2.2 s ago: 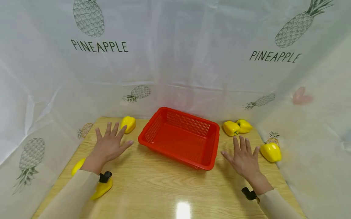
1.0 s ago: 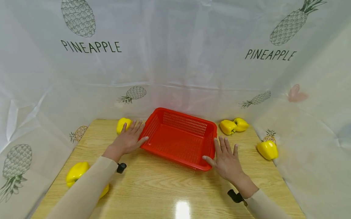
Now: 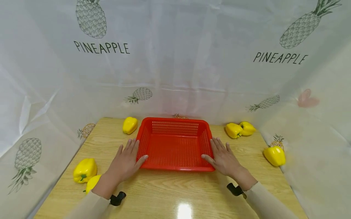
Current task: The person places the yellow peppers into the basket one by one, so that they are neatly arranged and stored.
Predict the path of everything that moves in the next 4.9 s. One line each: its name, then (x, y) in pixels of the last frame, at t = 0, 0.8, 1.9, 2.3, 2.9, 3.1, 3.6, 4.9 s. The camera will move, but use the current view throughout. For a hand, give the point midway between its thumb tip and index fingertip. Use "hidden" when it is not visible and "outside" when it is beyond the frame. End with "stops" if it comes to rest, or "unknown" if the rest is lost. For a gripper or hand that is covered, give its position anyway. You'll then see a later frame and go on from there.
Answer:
left hand: (141, 151) (140, 159) (141, 159) unknown
right hand: (209, 149) (206, 153) (207, 153) (223, 140) (238, 132) stops

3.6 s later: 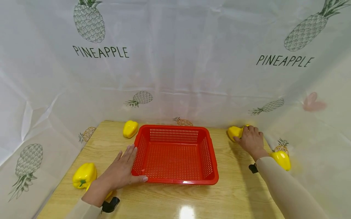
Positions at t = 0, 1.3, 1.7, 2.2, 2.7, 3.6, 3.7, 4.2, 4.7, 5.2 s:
yellow bell pepper: (235, 133) (234, 133) (228, 139) (227, 147) (227, 149) (227, 149) (227, 149) (227, 147) (228, 144) (225, 140)
right hand: (243, 135) (241, 137) (237, 142) (235, 146) (235, 143) (229, 149) (229, 149) (230, 149) (231, 148) (229, 142)

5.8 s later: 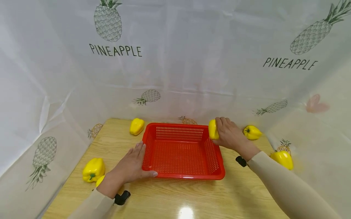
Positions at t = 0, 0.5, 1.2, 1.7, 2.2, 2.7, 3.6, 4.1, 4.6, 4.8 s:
yellow bell pepper: (214, 130) (184, 133) (168, 139) (164, 141) (162, 143) (163, 143) (164, 144) (167, 143) stops
right hand: (217, 131) (185, 134) (167, 142) (164, 144) (163, 146) (163, 146) (165, 145) (174, 143) (199, 131) (217, 130)

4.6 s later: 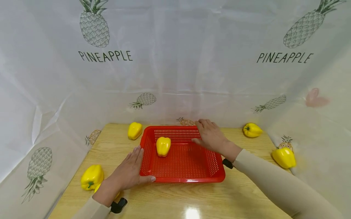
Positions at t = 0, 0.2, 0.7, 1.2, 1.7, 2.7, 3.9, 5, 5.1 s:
yellow bell pepper: (284, 158) (284, 158) (284, 158) (281, 155) (282, 154) (271, 153) (235, 150) stops
right hand: (196, 132) (214, 130) (261, 144) (282, 155) (286, 159) (273, 156) (237, 154) stops

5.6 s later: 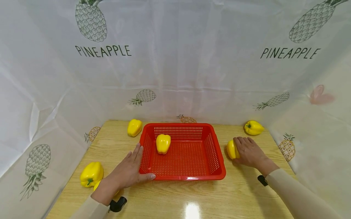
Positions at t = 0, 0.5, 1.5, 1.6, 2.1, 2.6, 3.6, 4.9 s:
yellow bell pepper: (234, 149) (234, 146) (195, 124) (190, 126) (181, 138) (179, 143) stops
right hand: (237, 152) (238, 148) (197, 126) (192, 128) (182, 140) (181, 146) stops

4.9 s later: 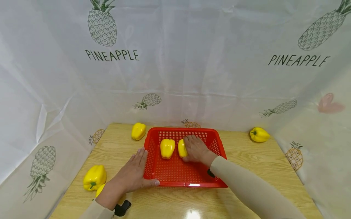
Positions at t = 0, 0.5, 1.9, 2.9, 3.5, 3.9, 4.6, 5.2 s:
right hand: (184, 151) (185, 151) (185, 151) (202, 133) (239, 130) (256, 139) (266, 139) (263, 139)

